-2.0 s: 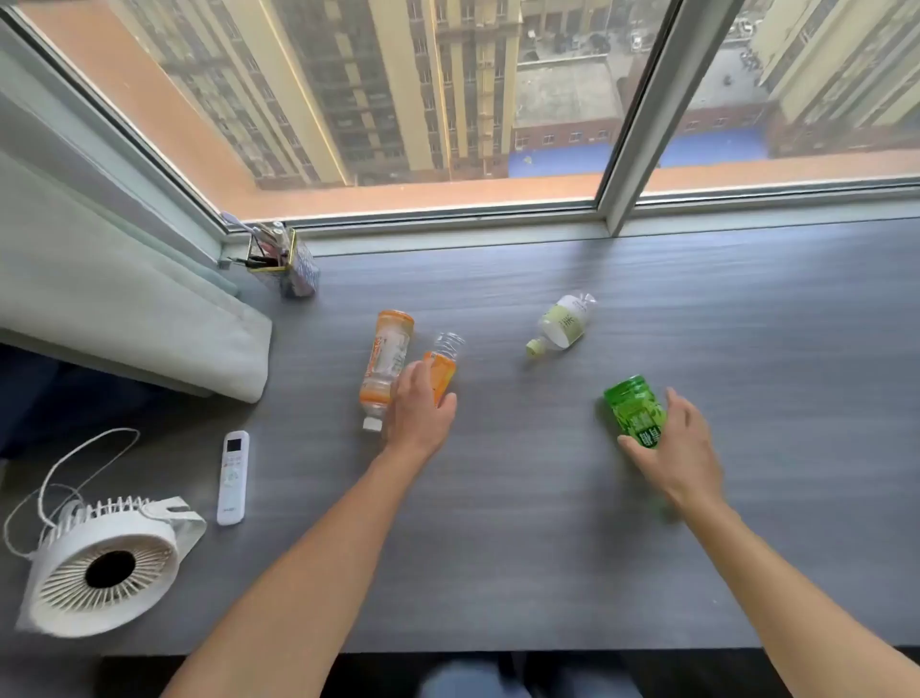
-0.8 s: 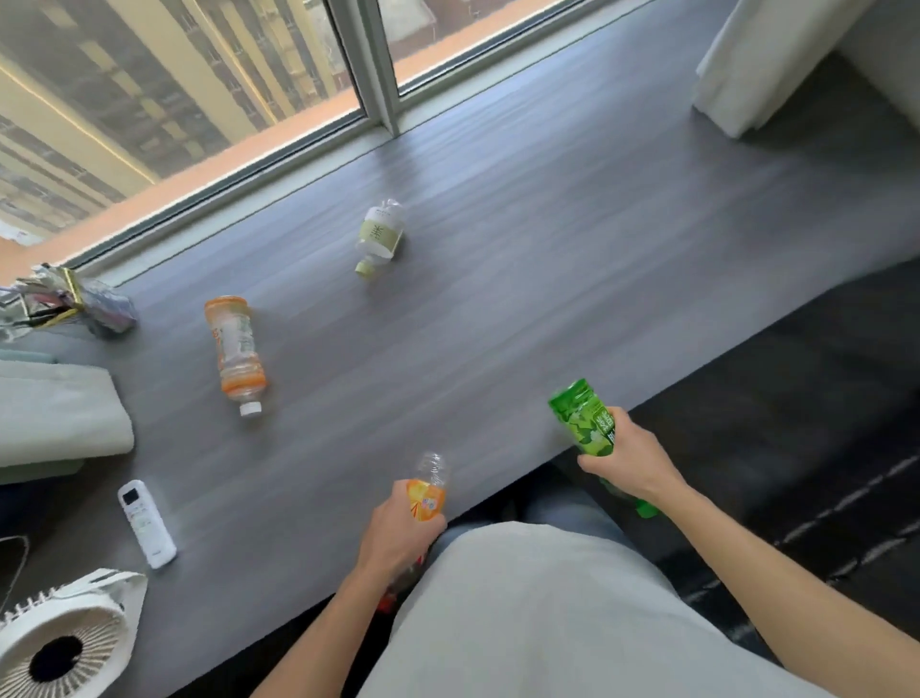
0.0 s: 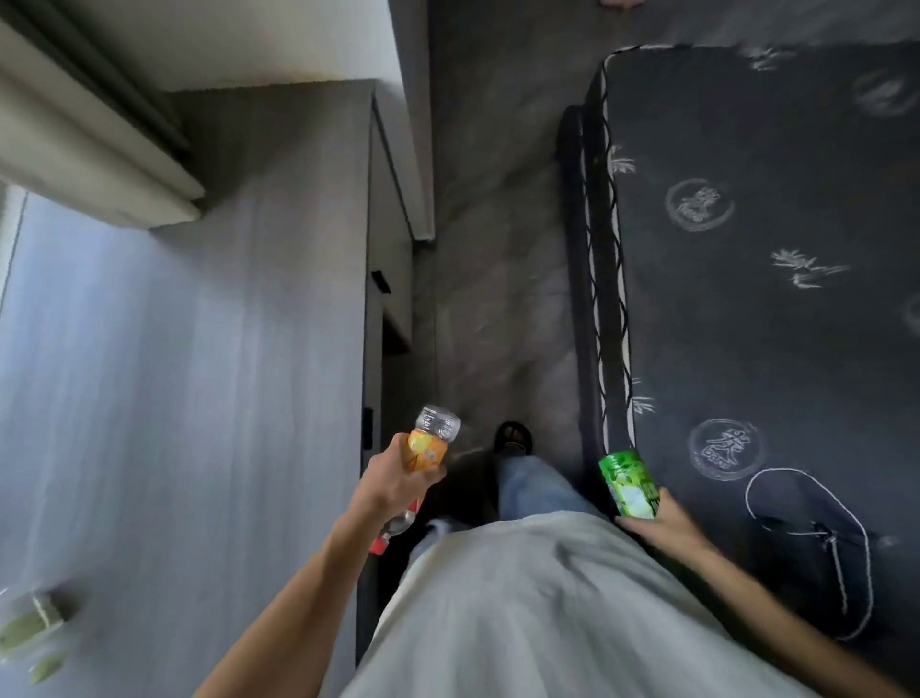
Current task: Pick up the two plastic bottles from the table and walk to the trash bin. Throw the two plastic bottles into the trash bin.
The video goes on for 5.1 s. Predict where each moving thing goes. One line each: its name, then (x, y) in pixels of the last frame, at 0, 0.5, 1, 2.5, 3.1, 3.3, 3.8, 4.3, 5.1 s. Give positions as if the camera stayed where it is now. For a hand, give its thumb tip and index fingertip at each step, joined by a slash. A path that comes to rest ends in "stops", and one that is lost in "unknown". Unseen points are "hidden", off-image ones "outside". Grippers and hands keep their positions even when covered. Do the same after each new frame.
clear bottle with orange label and red cap: (413, 475) (398, 405) (444, 189) outside outside outside outside outside outside
green plastic bottle: (640, 507) (623, 309) (643, 243) outside outside outside outside outside outside
left hand: (442, 470)/(419, 452) (423, 396)/(399, 386) (471, 174)/(443, 173) outside outside outside outside outside outside
right hand: (621, 533)/(639, 508) (598, 316)/(617, 308) (621, 250)/(636, 250) outside outside outside outside outside outside

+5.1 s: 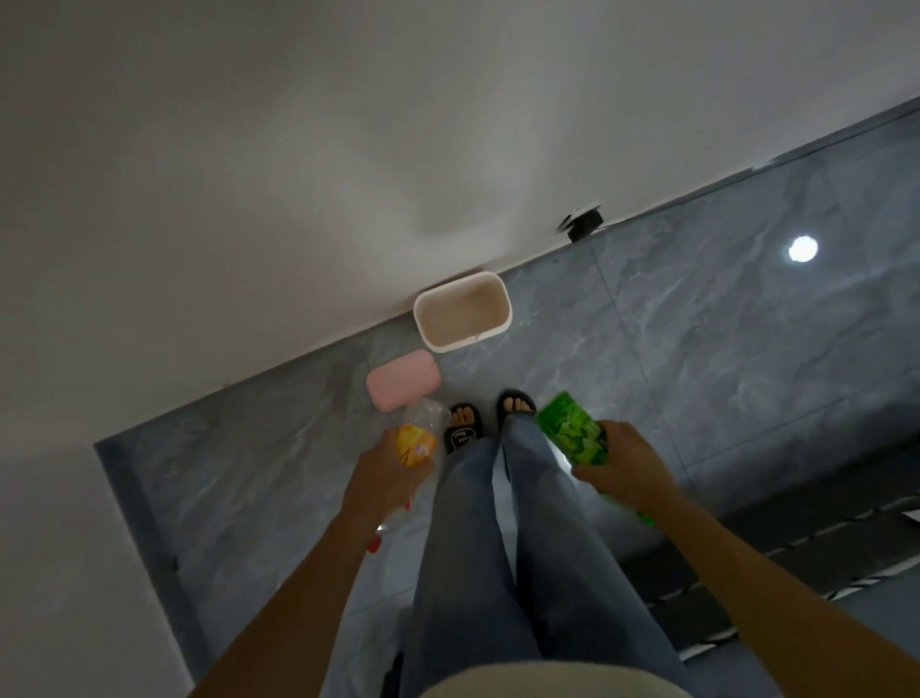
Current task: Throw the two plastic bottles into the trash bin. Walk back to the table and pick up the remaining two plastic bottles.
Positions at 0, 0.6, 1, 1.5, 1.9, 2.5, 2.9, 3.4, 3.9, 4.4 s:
clear bottle with orange label and red cap: (404, 468) (439, 361) (443, 350) (442, 342) (465, 312) (467, 321) stops
green plastic bottle: (594, 453) (469, 311) (460, 310) stops
left hand: (434, 458)/(410, 438) (456, 358)/(440, 341) (459, 352)/(443, 330) (459, 342)/(445, 323) (482, 318)/(466, 296) (483, 321)/(476, 312) (460, 344)/(462, 338) (439, 508)/(440, 509) (412, 613)/(410, 601) outside
right hand: (574, 472)/(588, 448) (470, 321)/(463, 297) (465, 320)/(454, 296) (473, 317)/(473, 310) (490, 343)/(484, 332) (497, 341)/(485, 333) (506, 361)/(499, 354) (594, 485)/(593, 495) (669, 529)/(677, 541) (429, 546)/(454, 547)

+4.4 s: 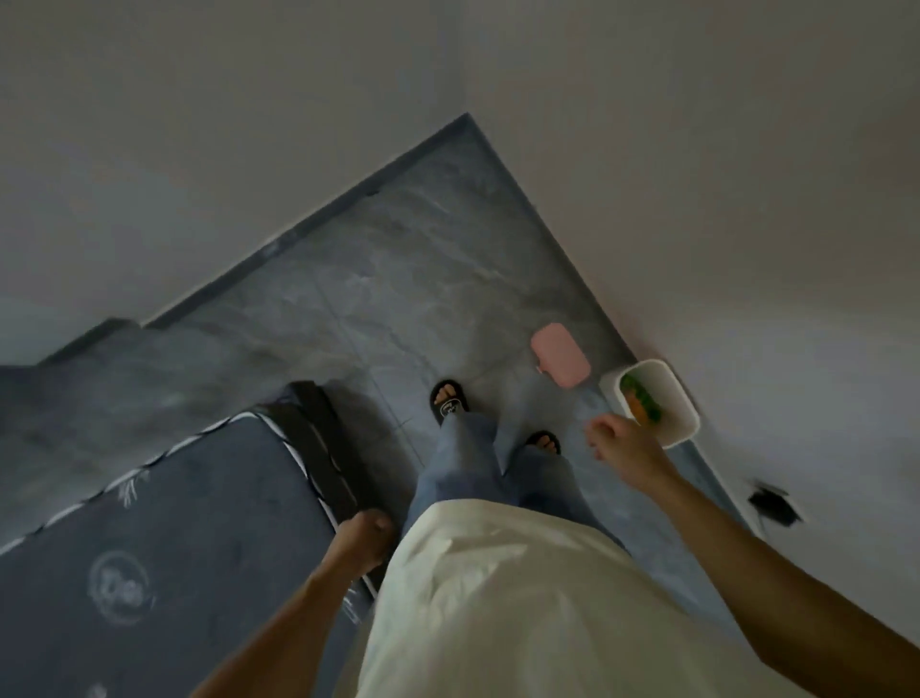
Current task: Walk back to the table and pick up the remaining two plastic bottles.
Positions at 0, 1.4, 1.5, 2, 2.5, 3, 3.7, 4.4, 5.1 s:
left hand: (383, 537)/(394, 543) (236, 415)/(245, 416) (221, 424)/(226, 424) (12, 399)/(28, 395) outside outside outside outside outside
right hand: (591, 429)/(591, 448) (180, 196)/(197, 205) (134, 207)/(153, 215) (84, 217)/(106, 221) outside outside outside outside outside

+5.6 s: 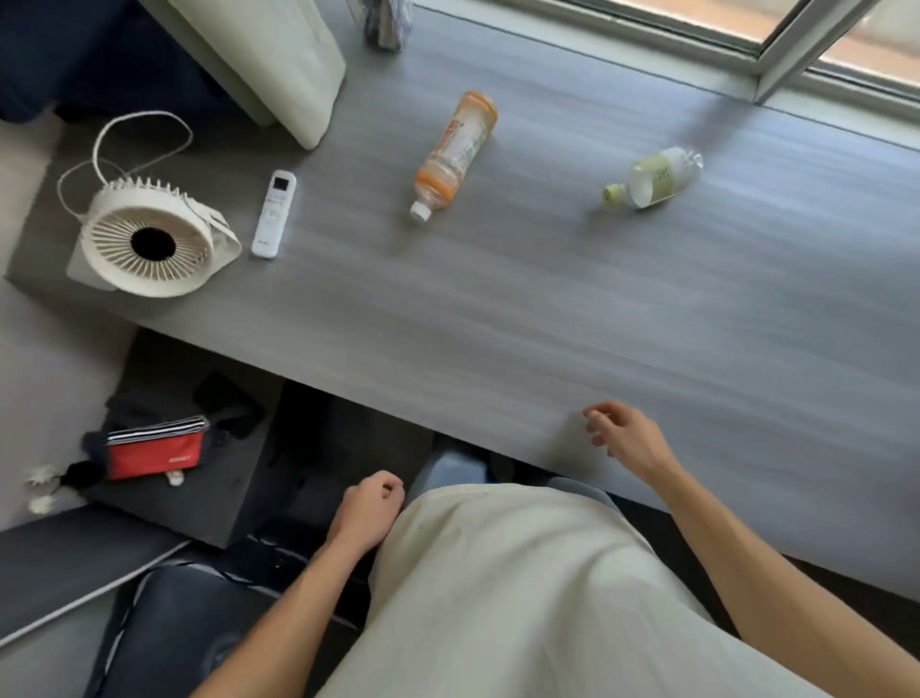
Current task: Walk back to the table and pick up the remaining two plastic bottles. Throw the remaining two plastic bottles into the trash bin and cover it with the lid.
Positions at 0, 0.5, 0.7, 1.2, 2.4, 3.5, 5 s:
orange-banded bottle with white cap: (456, 151) (456, 151) (456, 151) (461, 162) (462, 428) (706, 568) outside
small clear bottle with pale green label: (655, 178) (655, 178) (655, 178) (649, 197) (592, 599) outside outside
left hand: (400, 490)/(406, 496) (459, 232)/(462, 220) (484, 161)/(467, 130) (481, 179)/(447, 144) (481, 455)/(478, 428) (717, 615)/(720, 580) outside
right hand: (596, 414)/(585, 417) (643, 326)/(661, 291) (665, 228)/(674, 162) (639, 218)/(647, 167) (587, 566)/(585, 575) outside outside

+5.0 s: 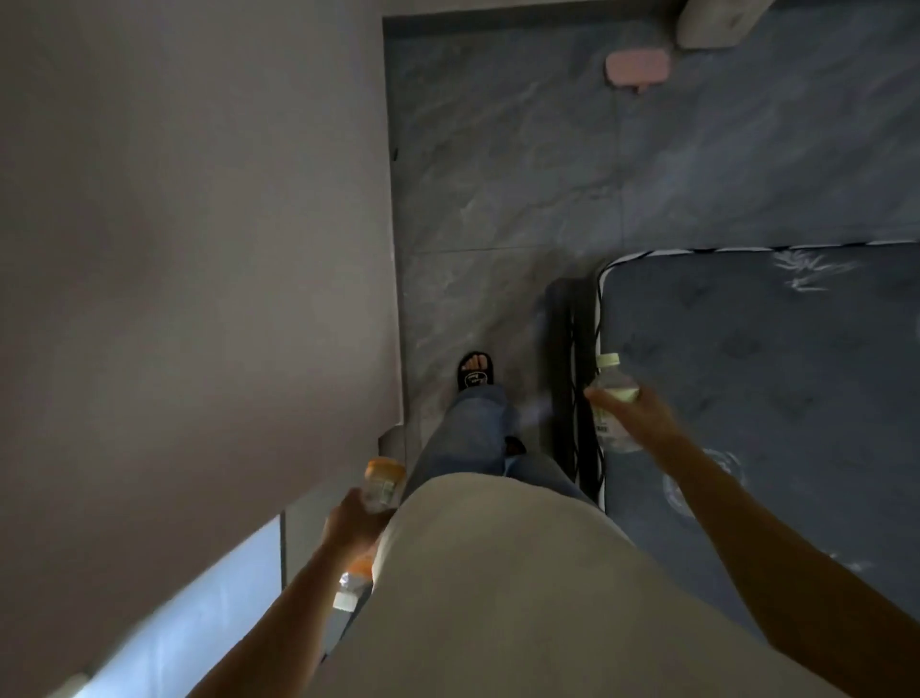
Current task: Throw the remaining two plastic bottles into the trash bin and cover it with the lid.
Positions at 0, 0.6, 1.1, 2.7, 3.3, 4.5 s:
orange-banded bottle with white cap: (369, 527) (459, 208) (443, 141) outside outside outside
small clear bottle with pale green label: (615, 404) (661, 367) (684, 185) outside outside (721, 7)
left hand: (402, 506)/(380, 511) (489, 200)/(466, 195) (479, 134)/(453, 124) outside outside outside
right hand: (585, 392)/(596, 396) (636, 329)/(648, 355) (680, 114)/(685, 142) outside outside outside

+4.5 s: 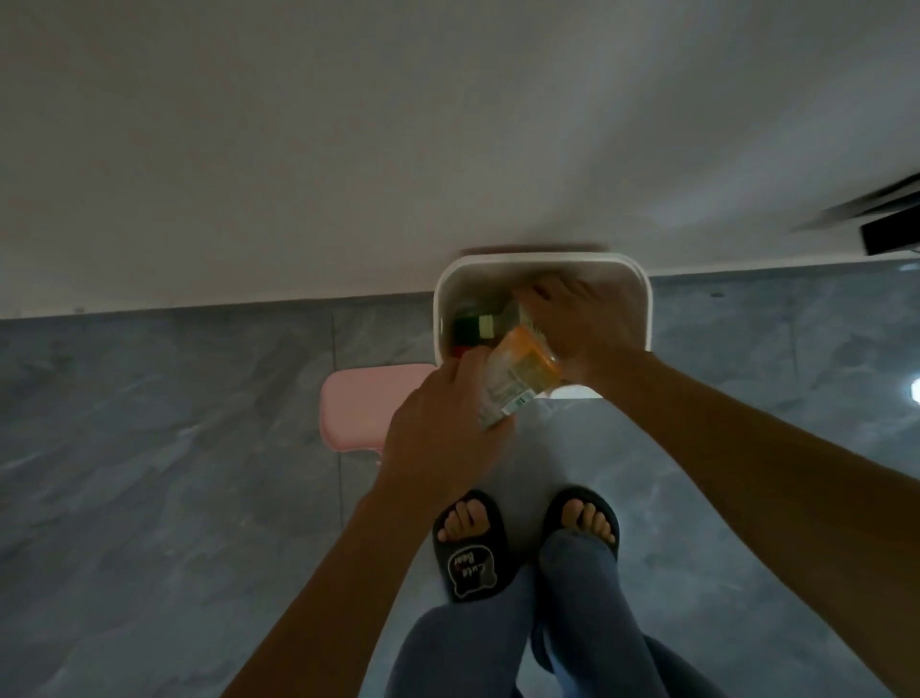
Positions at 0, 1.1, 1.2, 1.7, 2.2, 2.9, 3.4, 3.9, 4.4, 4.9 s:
orange-banded bottle with white cap: (482, 396) (548, 331) (549, 332) (552, 345) (552, 345) (552, 345) (552, 345) hidden hidden hidden
small clear bottle with pale green label: (525, 319) (558, 299) (558, 299) (558, 299) (558, 299) (558, 299) (558, 299) hidden hidden hidden
pink trash bin lid: (377, 407) (377, 407) (377, 407) (377, 407) (377, 407) (358, 450) (460, 429) (536, 316) (539, 309) (544, 314)
left hand: (514, 407)/(494, 360) (570, 348)/(575, 301) (568, 355)/(573, 306) (487, 341)/(495, 326) (382, 473)/(371, 436) (371, 525)/(365, 508) (484, 551)/(464, 496) (571, 395)/(563, 376) (561, 374)/(554, 364) (564, 379)/(554, 394)
right hand: (527, 360)/(523, 294) (573, 394)/(566, 378) (573, 394)/(569, 380) (562, 407)/(547, 377) (428, 453)/(413, 426) (441, 506)/(414, 488) (553, 538)/(501, 491) (630, 401)/(627, 315) (620, 379)/(599, 305) (591, 392)/(603, 323)

